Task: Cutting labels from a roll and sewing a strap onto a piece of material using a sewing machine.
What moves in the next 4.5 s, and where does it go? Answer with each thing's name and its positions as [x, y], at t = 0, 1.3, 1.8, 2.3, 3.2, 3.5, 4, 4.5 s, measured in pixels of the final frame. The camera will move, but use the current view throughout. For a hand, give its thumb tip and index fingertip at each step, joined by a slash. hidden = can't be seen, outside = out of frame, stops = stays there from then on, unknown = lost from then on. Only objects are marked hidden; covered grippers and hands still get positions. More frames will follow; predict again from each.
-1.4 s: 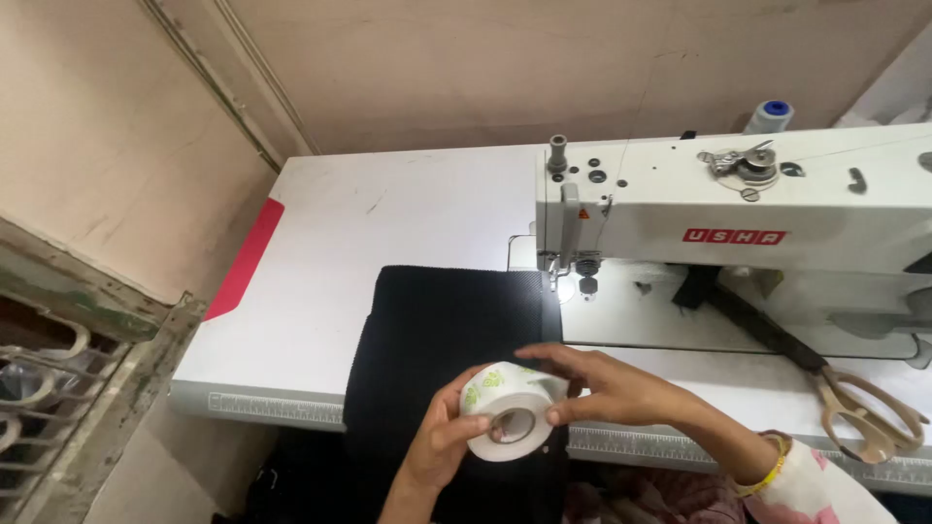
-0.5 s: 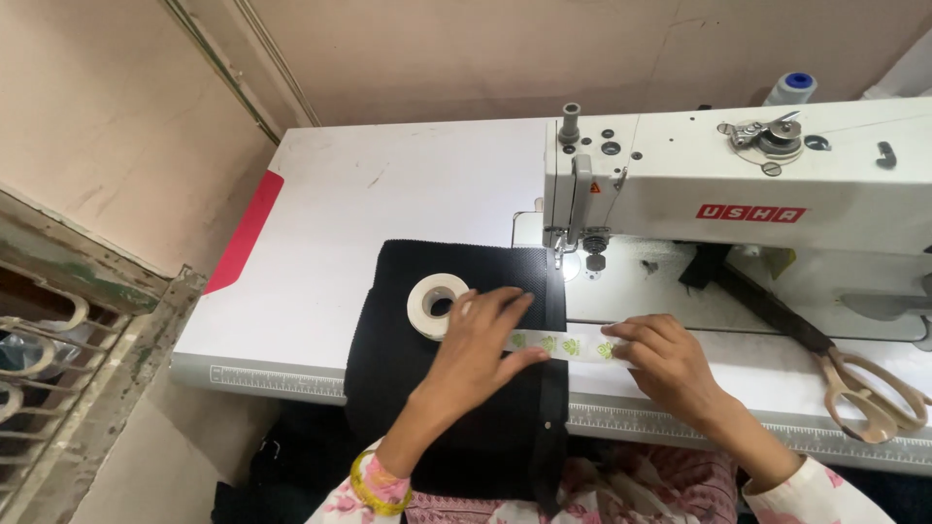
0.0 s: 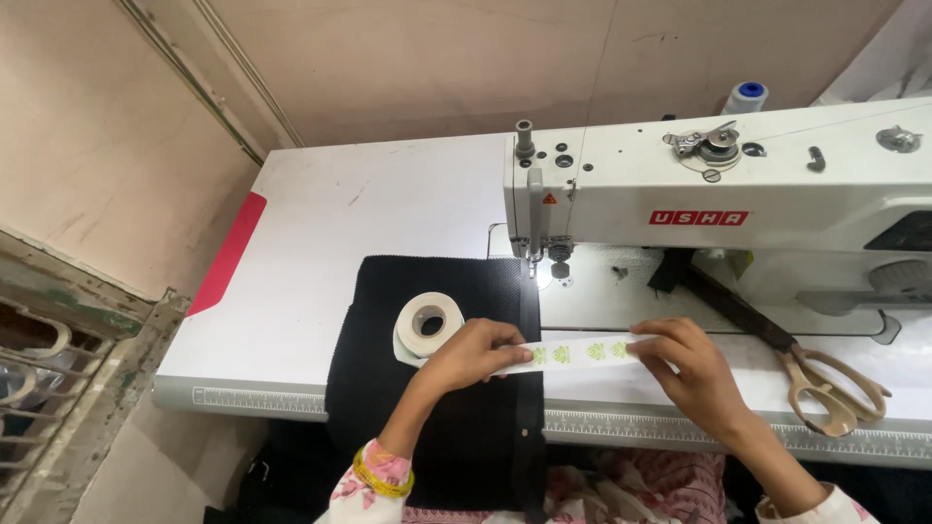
large tailor's scissors with brass handles: [781, 344] hidden hidden [561, 394] [552, 385] [551, 381] [549, 382] [579, 383]
white label strip with green logos: [568, 354] [464, 306] [474, 309] [476, 318] [476, 316] [476, 319] [474, 322] [392, 287]
left hand: [528, 355]/[521, 358] [447, 315]/[444, 320] [458, 317]/[456, 325] [464, 322]/[463, 330] [466, 325]/[462, 332] [465, 327]/[462, 334] [464, 327]/[462, 334] [396, 281]/[403, 287]

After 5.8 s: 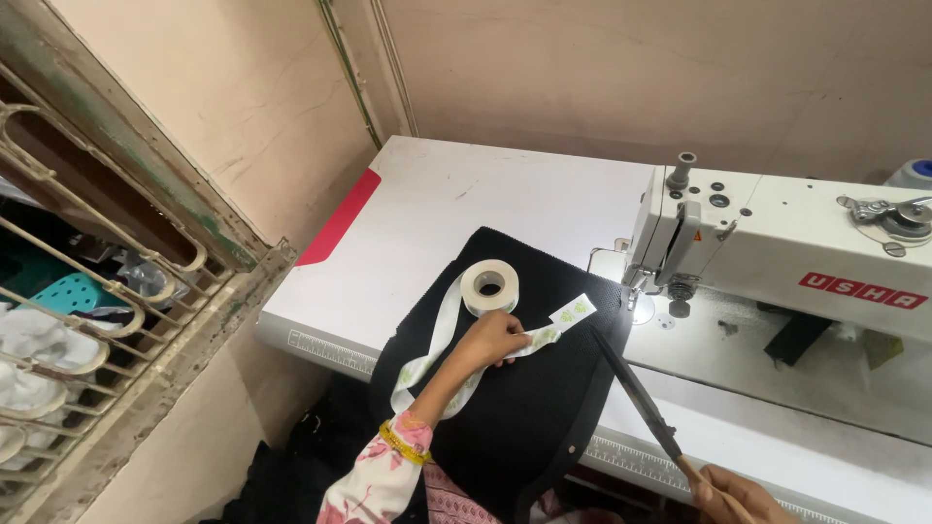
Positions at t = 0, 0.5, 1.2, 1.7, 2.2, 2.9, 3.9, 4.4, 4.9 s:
large tailor's scissors with brass handles: [667, 440] [617, 425] [644, 458] [621, 442] [615, 431] [626, 434] [650, 404] [664, 428] [634, 416]
white label strip with green logos: [527, 344] [530, 347] [516, 349] [518, 352] [519, 356] [508, 356] [527, 357] [527, 332] [529, 339]
left hand: [530, 340]/[522, 348] [532, 343]/[521, 353] [509, 348]/[499, 364] [516, 352]/[508, 366] [518, 353]/[511, 365] [510, 352]/[500, 366] [544, 341]/[529, 342] [521, 344]/[508, 358] [522, 347]/[513, 360]
right hand: [692, 471]/[697, 493] [648, 437]/[661, 477] [677, 467]/[674, 496] [664, 466]/[665, 485] [659, 464]/[647, 464] [662, 456]/[665, 472] [665, 425]/[693, 462] [705, 457]/[705, 465] [668, 429]/[677, 467]

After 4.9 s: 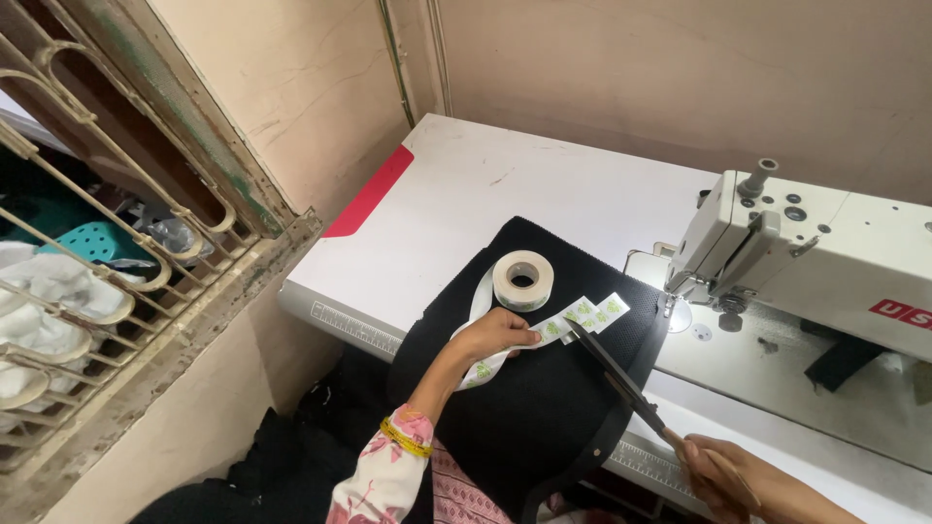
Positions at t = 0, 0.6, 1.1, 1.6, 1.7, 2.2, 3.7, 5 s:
large tailor's scissors with brass handles: [650, 416] [640, 405] [644, 405] [650, 408] [659, 415] [697, 434] hidden [676, 457]
white label strip with green logos: [548, 330] [544, 336] [542, 338] [542, 341] [543, 335] [565, 361] [560, 364] [534, 352]
left hand: [540, 337]/[529, 350] [541, 342]/[525, 355] [540, 344]/[524, 354] [536, 348]/[523, 356] [538, 344]/[525, 353] [592, 352]/[576, 353] [556, 363]/[550, 382] [534, 354]/[528, 373]
right hand: [685, 433]/[688, 470] [671, 422]/[670, 441] [669, 419]/[680, 456] [684, 423]/[693, 461] [702, 429]/[705, 473] [736, 460]/[727, 483] unknown

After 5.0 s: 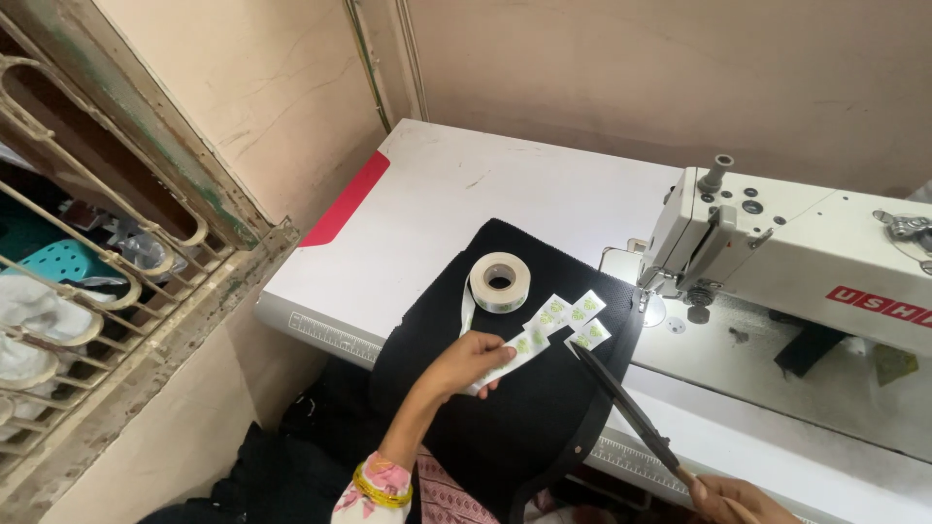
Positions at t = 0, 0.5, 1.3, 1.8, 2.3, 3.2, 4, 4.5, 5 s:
large tailor's scissors with brass handles: [663, 450] [679, 437] [673, 461] [639, 456] [632, 446] [651, 452] [675, 448] [687, 462] [694, 448]
white label strip with green logos: [518, 351] [567, 350] [545, 356] [540, 361] [544, 357] [521, 361] [313, 170] [585, 430] [470, 457]
left hand: [518, 353]/[513, 372] [567, 344]/[557, 357] [540, 354]/[531, 369] [543, 358]/[535, 373] [543, 361]/[535, 374] [508, 358]/[504, 370] [139, 41]/[212, 57] [603, 415]/[597, 407] [407, 345]/[402, 343]
right hand: [696, 479]/[696, 494] [704, 474]/[710, 479] [714, 493]/[704, 493] [673, 479]/[673, 496] [669, 470]/[665, 489] [691, 485]/[686, 501] [698, 483]/[700, 494] [729, 481]/[731, 493] [732, 499]/[744, 506]

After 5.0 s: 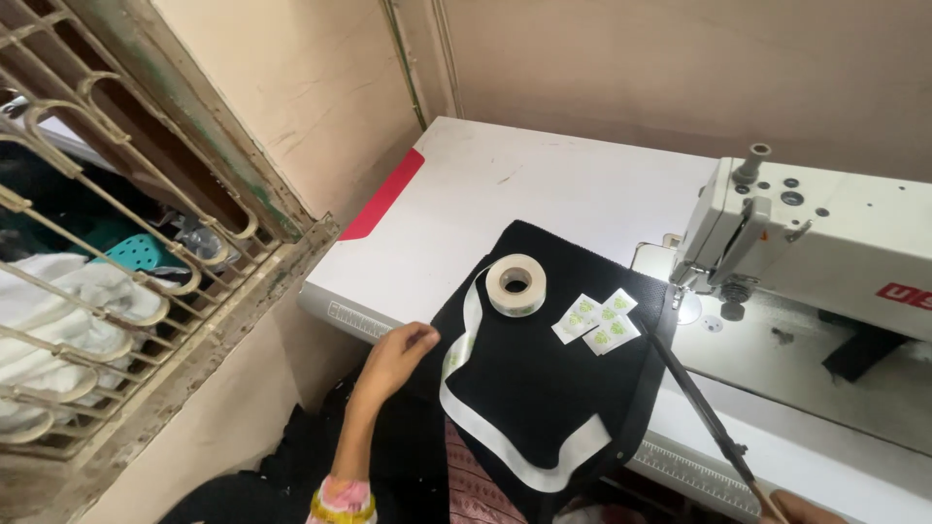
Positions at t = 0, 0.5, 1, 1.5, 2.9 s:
large tailor's scissors with brass handles: [731, 451] [669, 369] [667, 362] [672, 369] [672, 369]
white label strip with green logos: [502, 448] [502, 448] [470, 438] [481, 449] [783, 453]
left hand: [436, 335]/[431, 334] [462, 399]/[453, 385] [490, 421]/[479, 411] [470, 465]/[470, 437] [454, 375]/[458, 368]
right hand: [771, 506]/[785, 514] [700, 414]/[703, 402] [706, 416]/[715, 388] [564, 477]/[553, 441] [681, 460]/[667, 452]

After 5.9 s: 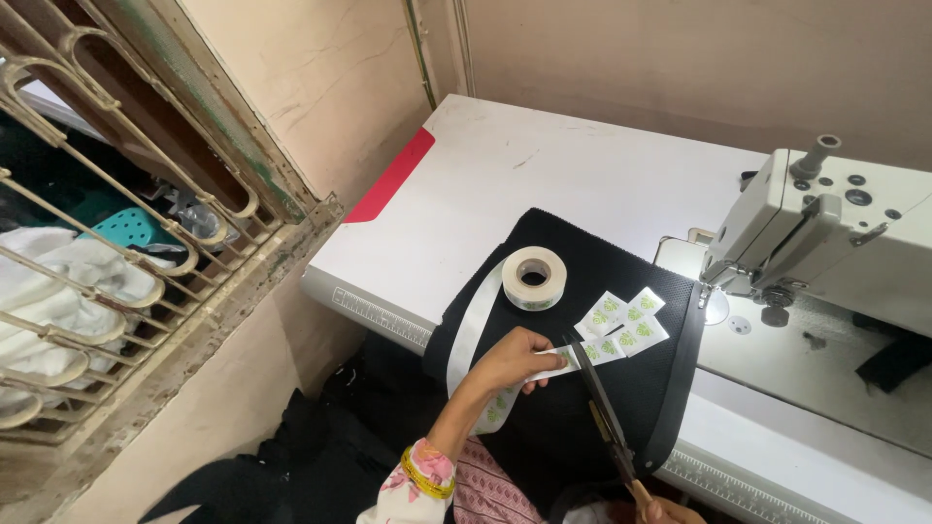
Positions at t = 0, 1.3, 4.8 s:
large tailor's scissors with brass handles: [620, 456] [681, 425] [696, 460]
white label strip with green logos: [561, 362] [611, 476] [604, 363]
left hand: [564, 360]/[557, 371] [608, 472]/[600, 472] [610, 360]/[586, 372]
right hand: [654, 492]/[642, 490] [653, 483]/[668, 465] [721, 508]/[724, 519]

